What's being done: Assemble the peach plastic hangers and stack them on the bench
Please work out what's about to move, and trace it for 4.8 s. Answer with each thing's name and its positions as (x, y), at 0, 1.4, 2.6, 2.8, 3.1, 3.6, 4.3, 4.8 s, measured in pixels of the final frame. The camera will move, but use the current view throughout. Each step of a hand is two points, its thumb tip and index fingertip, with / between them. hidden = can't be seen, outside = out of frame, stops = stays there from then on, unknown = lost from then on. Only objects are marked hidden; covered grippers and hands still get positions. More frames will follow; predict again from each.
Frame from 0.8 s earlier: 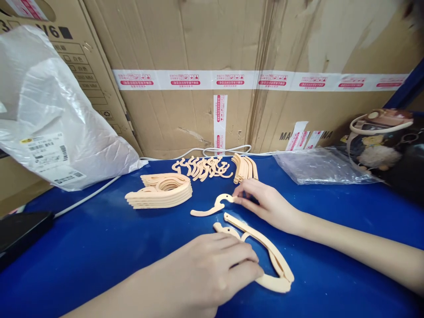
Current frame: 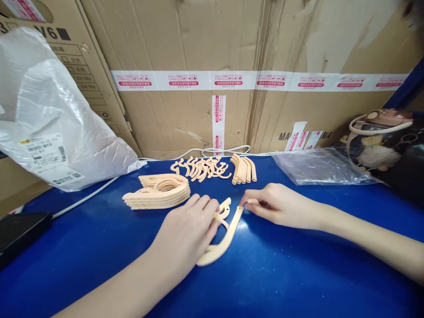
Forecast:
peach folding hanger: (222, 243) (232, 217) (231, 218) (231, 219) (235, 224) (231, 219) stops
short notched peach hanger extension: (225, 208) (247, 204) hidden hidden hidden (254, 212) hidden hidden
left hand: (215, 219)/(215, 219) (230, 223)/(229, 228) (229, 228)/(237, 232) (228, 229)/(238, 230) (232, 231)/(248, 227) (231, 228)/(240, 225) (229, 224)/(237, 227) (230, 228)/(240, 226)
right hand: (248, 208)/(248, 214) (249, 200)/(255, 215) (246, 216)/(256, 222) (248, 217)/(257, 221) (253, 221)/(259, 222) (243, 216)/(256, 221) (243, 213)/(256, 219) (245, 220)/(255, 218)

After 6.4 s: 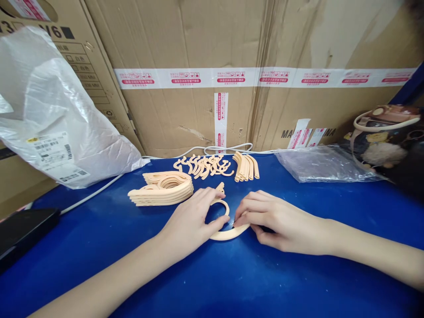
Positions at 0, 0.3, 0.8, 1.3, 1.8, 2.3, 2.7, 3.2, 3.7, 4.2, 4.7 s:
peach folding hanger: (225, 228) (228, 227) (240, 232) (237, 211) (231, 203) (232, 198) (172, 174) (167, 180) (167, 179) (163, 180) (163, 180)
left hand: (224, 214)/(226, 201) (208, 210)/(227, 206) (218, 226)/(234, 201) (232, 232)/(232, 193) (234, 229)/(224, 184) (224, 215)/(227, 176) (170, 185)/(174, 161) (165, 187)/(171, 166) (165, 189)/(169, 167) (149, 164)/(155, 159) (154, 175)/(153, 172)
right hand: (256, 227)/(237, 232) (255, 206)/(243, 212) (253, 215)/(234, 215) (248, 189)/(256, 200) (248, 192)/(252, 201) (253, 180)/(252, 205) (244, 233)/(226, 208) stops

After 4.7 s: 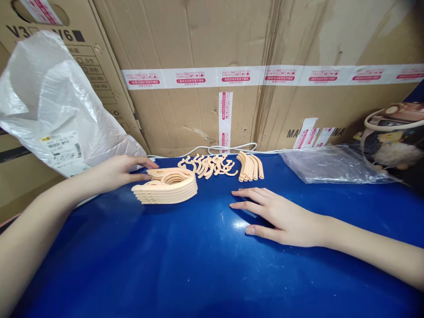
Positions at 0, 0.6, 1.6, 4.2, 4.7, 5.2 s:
curved peach hanger arm: hidden hidden (266, 164) (254, 257) stops
curved peach hanger arm: hidden hidden (264, 162) (252, 246) stops
peach hanger hook: hidden hidden hidden (268, 213) (262, 215) (259, 210)
pair of short notched peach hanger extensions: hidden hidden hidden (193, 164) (199, 171) (207, 182)
left hand: (160, 173)/(158, 171) (153, 165)/(156, 159) (229, 226)/(241, 216) (192, 158)/(190, 157) unknown
right hand: (248, 233)/(231, 209) (248, 232)/(232, 207) (267, 169)/(270, 167) (280, 222)/(283, 227) (269, 224)/(276, 227) (265, 217)/(271, 219)

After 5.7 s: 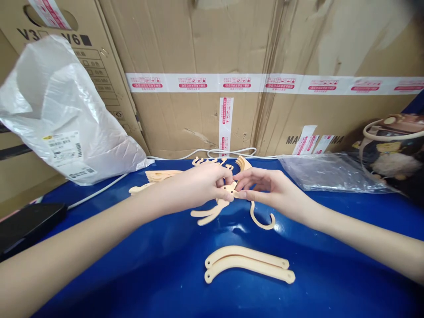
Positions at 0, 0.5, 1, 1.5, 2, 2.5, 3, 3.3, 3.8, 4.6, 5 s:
curved peach hanger arm: (248, 264) (248, 264) (248, 264) (248, 264) (248, 264) (248, 264) (248, 264) (248, 264) (257, 256) (249, 244) (217, 219)
peach hanger hook: (260, 223) (260, 223) (260, 223) (260, 223) (260, 223) (260, 223) (260, 226) (260, 230) (249, 199) stops
pair of short notched peach hanger extensions: (217, 206) (223, 223) (226, 206) (225, 207) (226, 205) stops
left hand: (236, 197)/(227, 198) (236, 209)/(235, 199) (227, 213)/(237, 189) (215, 212)/(222, 213) (214, 214)/(228, 209) (216, 212)/(224, 206) (220, 207)/(227, 212) (228, 276)/(220, 267) (229, 260)/(222, 261) (230, 216)/(226, 218) (224, 212)/(219, 236)
right hand: (237, 196)/(230, 182) (233, 204)/(230, 189) (230, 205)/(225, 182) (230, 206)/(234, 205) (231, 204)/(235, 201) (249, 192)/(246, 193) (261, 204)/(262, 210) (256, 209)/(257, 213) (238, 217)/(239, 216) (239, 219)/(240, 220) (239, 213)/(241, 213)

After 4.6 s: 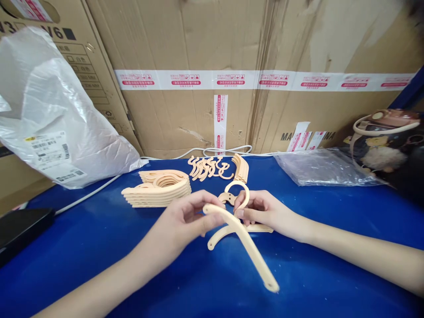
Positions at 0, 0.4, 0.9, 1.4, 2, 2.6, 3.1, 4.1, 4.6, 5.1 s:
curved peach hanger arm: (246, 240) (214, 217) (211, 220) (220, 211) (226, 217) stops
left hand: (226, 213)/(222, 215) (220, 209)/(216, 234) (220, 230)/(215, 228) (221, 219)/(225, 222) (224, 223)/(234, 220) (226, 227)/(231, 217) (226, 226)/(229, 216) (227, 227)/(227, 219) (226, 226)/(227, 219) (222, 225)/(231, 216)
right hand: (235, 215)/(237, 216) (235, 210)/(237, 210) (237, 207)/(237, 207) (240, 199)/(242, 191) (242, 205)/(237, 189) (238, 207)/(232, 191) (237, 205)/(234, 188) (238, 207)/(231, 178) (238, 208)/(231, 180) (237, 212)/(235, 173)

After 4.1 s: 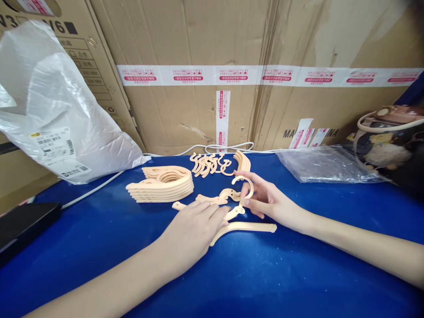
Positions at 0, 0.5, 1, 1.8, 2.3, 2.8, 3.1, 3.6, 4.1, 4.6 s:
curved peach hanger arm: (230, 216) (231, 215) (230, 213) (204, 234) (198, 238) (194, 246) (194, 248) (193, 249) (195, 248) (211, 229)
curved peach hanger arm: (242, 226) (242, 226) (242, 226) (234, 229) (245, 216) (243, 218) (244, 221) (241, 223) (241, 222) (248, 219)
peach hanger hook: (251, 188) (252, 188) (255, 187) (228, 180) (220, 183) (227, 187) (229, 189) (226, 188) (230, 190) (238, 199)
left hand: (230, 221)/(229, 214) (229, 220)/(230, 214) (225, 218)/(234, 210) (233, 209)/(234, 217) (231, 207)/(231, 216) (230, 208)/(235, 214) (231, 212)/(236, 216) (230, 215)/(236, 213) (234, 216)/(231, 237) (230, 228)/(212, 241)
right hand: (241, 201)/(234, 174) (241, 202)/(234, 176) (241, 206)/(239, 169) (243, 222)/(237, 230) (238, 223)/(240, 223) (239, 223)/(232, 215) (239, 227)/(238, 220) (237, 231)/(239, 226) (236, 229)/(240, 228) (234, 230)/(244, 220)

